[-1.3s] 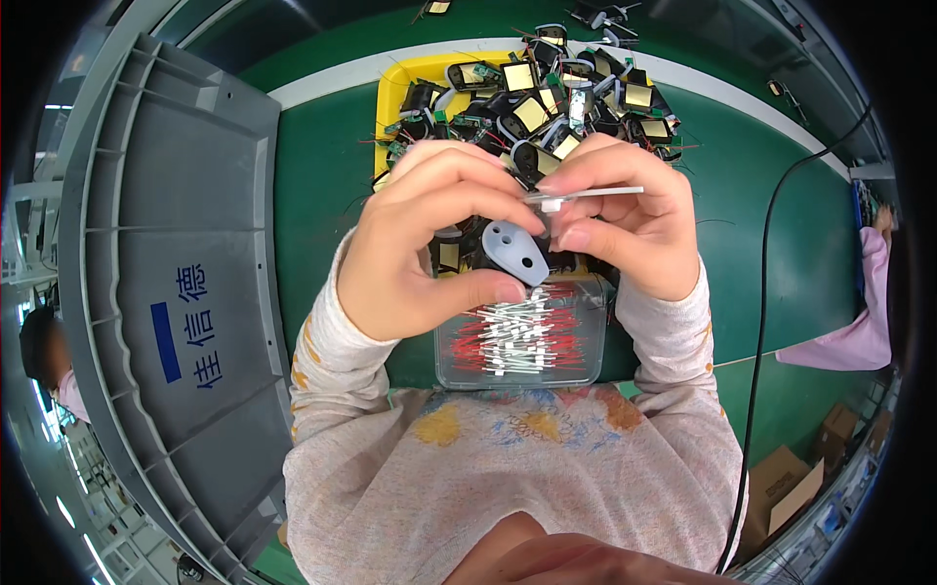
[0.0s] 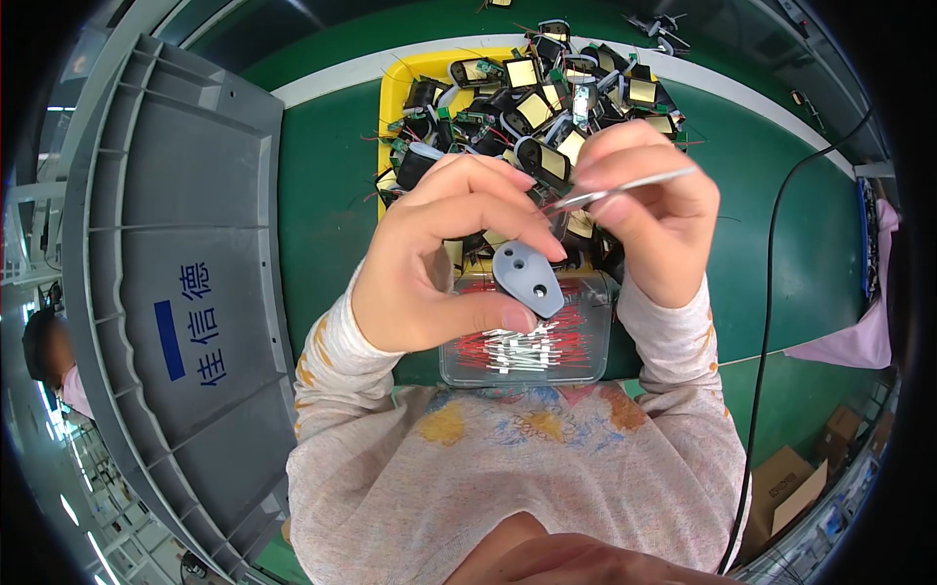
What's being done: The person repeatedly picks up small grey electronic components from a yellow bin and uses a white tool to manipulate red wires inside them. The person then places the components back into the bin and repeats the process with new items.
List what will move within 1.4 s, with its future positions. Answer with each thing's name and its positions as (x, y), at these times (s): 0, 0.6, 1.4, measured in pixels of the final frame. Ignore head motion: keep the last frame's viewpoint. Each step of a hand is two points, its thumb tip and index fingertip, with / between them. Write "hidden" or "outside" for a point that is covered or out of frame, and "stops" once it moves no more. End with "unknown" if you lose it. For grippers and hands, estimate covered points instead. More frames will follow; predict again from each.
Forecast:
grey oval electronic component: (527, 279) (511, 231) (501, 226)
thin metal tweezers: (621, 187) (661, 312) (639, 289)
red wires with white connector: (564, 214) (569, 265) (552, 248)
left hand: (529, 330)/(546, 253) (509, 244)/(493, 194) (507, 233)/(495, 189)
right hand: (587, 208)/(587, 180) (598, 301)/(644, 275) (584, 273)/(619, 246)

